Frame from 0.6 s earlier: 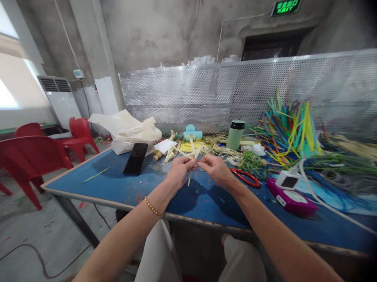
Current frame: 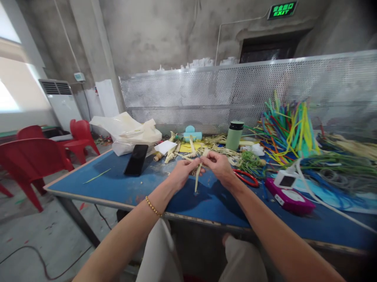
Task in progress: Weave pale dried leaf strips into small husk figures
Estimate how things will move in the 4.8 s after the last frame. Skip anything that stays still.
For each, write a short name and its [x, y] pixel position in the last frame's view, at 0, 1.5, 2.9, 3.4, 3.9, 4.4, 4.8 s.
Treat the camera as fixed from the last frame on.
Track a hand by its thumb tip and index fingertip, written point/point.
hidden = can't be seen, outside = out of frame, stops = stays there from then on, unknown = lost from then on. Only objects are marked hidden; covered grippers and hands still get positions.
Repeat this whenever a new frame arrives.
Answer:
pale woven husk figure with loose strips: [200, 163] [198, 163] [196, 165] [197, 164] [197, 165] [200, 167] [203, 170]
left hand: [202, 159]/[204, 167] [199, 157]/[204, 168] [200, 168]/[199, 169] [199, 165]/[199, 167] [199, 166]/[198, 167] [203, 171]/[201, 172] [207, 174]/[206, 177]
right hand: [201, 158]/[207, 165] [202, 156]/[206, 164] [196, 162]/[200, 167] [198, 163]/[200, 165] [199, 164]/[199, 168] [202, 158]/[197, 161] [198, 161]/[199, 163]

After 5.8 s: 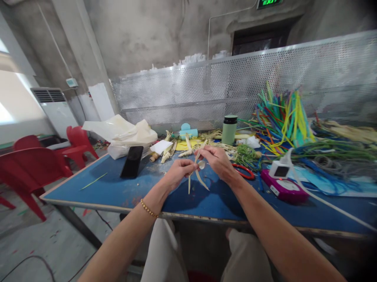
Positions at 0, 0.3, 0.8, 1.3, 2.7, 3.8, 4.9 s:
pale woven husk figure with loose strips: [196, 164] [194, 162] [193, 161] [188, 159] [187, 159] stops
left hand: [200, 165]/[199, 172] [198, 163]/[196, 169] [197, 163]/[197, 167] [190, 159]/[188, 165] [190, 158]/[188, 162] [192, 158]/[189, 164] [189, 159]/[187, 159]
right hand: [200, 150]/[195, 156] [199, 154]/[196, 159] [196, 154]/[195, 154] [193, 159]/[187, 159] [193, 161]/[187, 161] [195, 160]/[187, 161] [190, 165]/[186, 165]

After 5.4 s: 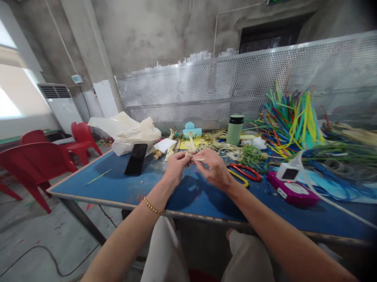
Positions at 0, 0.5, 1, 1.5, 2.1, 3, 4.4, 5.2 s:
left hand: [195, 156]/[194, 159] [195, 157]/[195, 157] [193, 155]/[193, 154] [194, 155]/[193, 154] [196, 157]/[194, 156] [197, 156]/[198, 156] [203, 161]/[200, 161] [197, 159]/[196, 160]
right hand: [196, 161]/[192, 164] [200, 157]/[196, 158] [196, 163]/[191, 163] [195, 160]/[193, 161] [196, 165]/[193, 166] [199, 155]/[198, 159] [198, 156]/[203, 160] [196, 159]/[199, 164]

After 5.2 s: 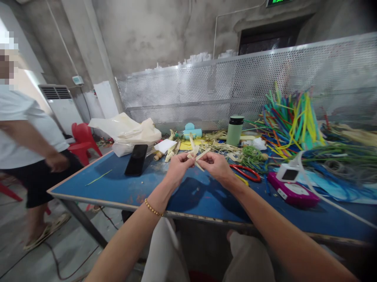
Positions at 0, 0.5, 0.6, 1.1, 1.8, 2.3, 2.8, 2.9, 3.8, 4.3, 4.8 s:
left hand: [198, 159]/[196, 161] [197, 160]/[196, 162] [197, 160]/[196, 162] [193, 157]/[189, 162] [198, 161]/[194, 162] [200, 162]/[196, 167] [200, 162]/[197, 167] [200, 163]/[197, 168] [205, 169]/[198, 166] [202, 167]/[197, 168] [197, 162]/[194, 163]
right hand: [197, 160]/[200, 165] [198, 162]/[199, 165] [198, 161]/[199, 165] [199, 162]/[193, 160] [197, 162]/[193, 164] [198, 160]/[198, 162] [199, 161]/[201, 162] [199, 160]/[201, 160] [200, 165]/[203, 169] [200, 160]/[207, 167] [205, 155]/[204, 159]

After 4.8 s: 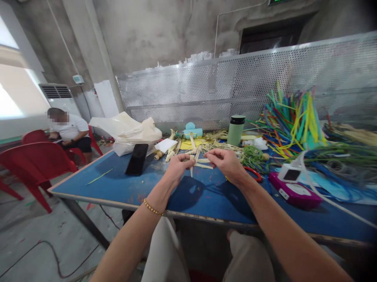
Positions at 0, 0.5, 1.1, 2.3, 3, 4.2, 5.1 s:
pale woven husk figure with loose strips: [194, 161] [195, 161] [197, 161] [197, 163] [198, 163] [200, 166] [200, 164]
left hand: [198, 162]/[195, 162] [198, 162]/[194, 163] [201, 163]/[197, 163] [205, 165]/[197, 163] [205, 166]/[198, 164] [208, 175]/[203, 173] [206, 170]/[204, 168]
right hand: [206, 155]/[205, 158] [207, 160]/[201, 156] [202, 157]/[203, 159] [201, 162]/[202, 165] [203, 165]/[200, 162] [200, 154]/[199, 155] [202, 157]/[207, 165]

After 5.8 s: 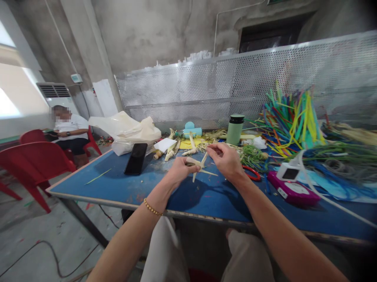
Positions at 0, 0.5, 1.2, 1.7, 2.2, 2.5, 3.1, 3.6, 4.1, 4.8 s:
pale woven husk figure with loose strips: [198, 164] [196, 167] [197, 161] [198, 162] [198, 163] [191, 156] [192, 158] [190, 157] [187, 156] [196, 157]
left hand: [204, 169]/[201, 168] [204, 174]/[199, 174] [203, 164]/[201, 163] [201, 158]/[199, 166] [203, 162]/[199, 166] [192, 154]/[189, 158] [193, 154]/[191, 158] [190, 152]/[189, 156] [188, 149]/[187, 154] [202, 161]/[200, 158]
right hand: [206, 149]/[206, 150] [196, 161]/[196, 164] [200, 157]/[204, 164] [201, 158]/[205, 163] [200, 157]/[205, 164] [203, 152]/[206, 162] [192, 164]/[196, 172] [194, 164]/[196, 170] [194, 163]/[197, 170] [200, 154]/[206, 160]

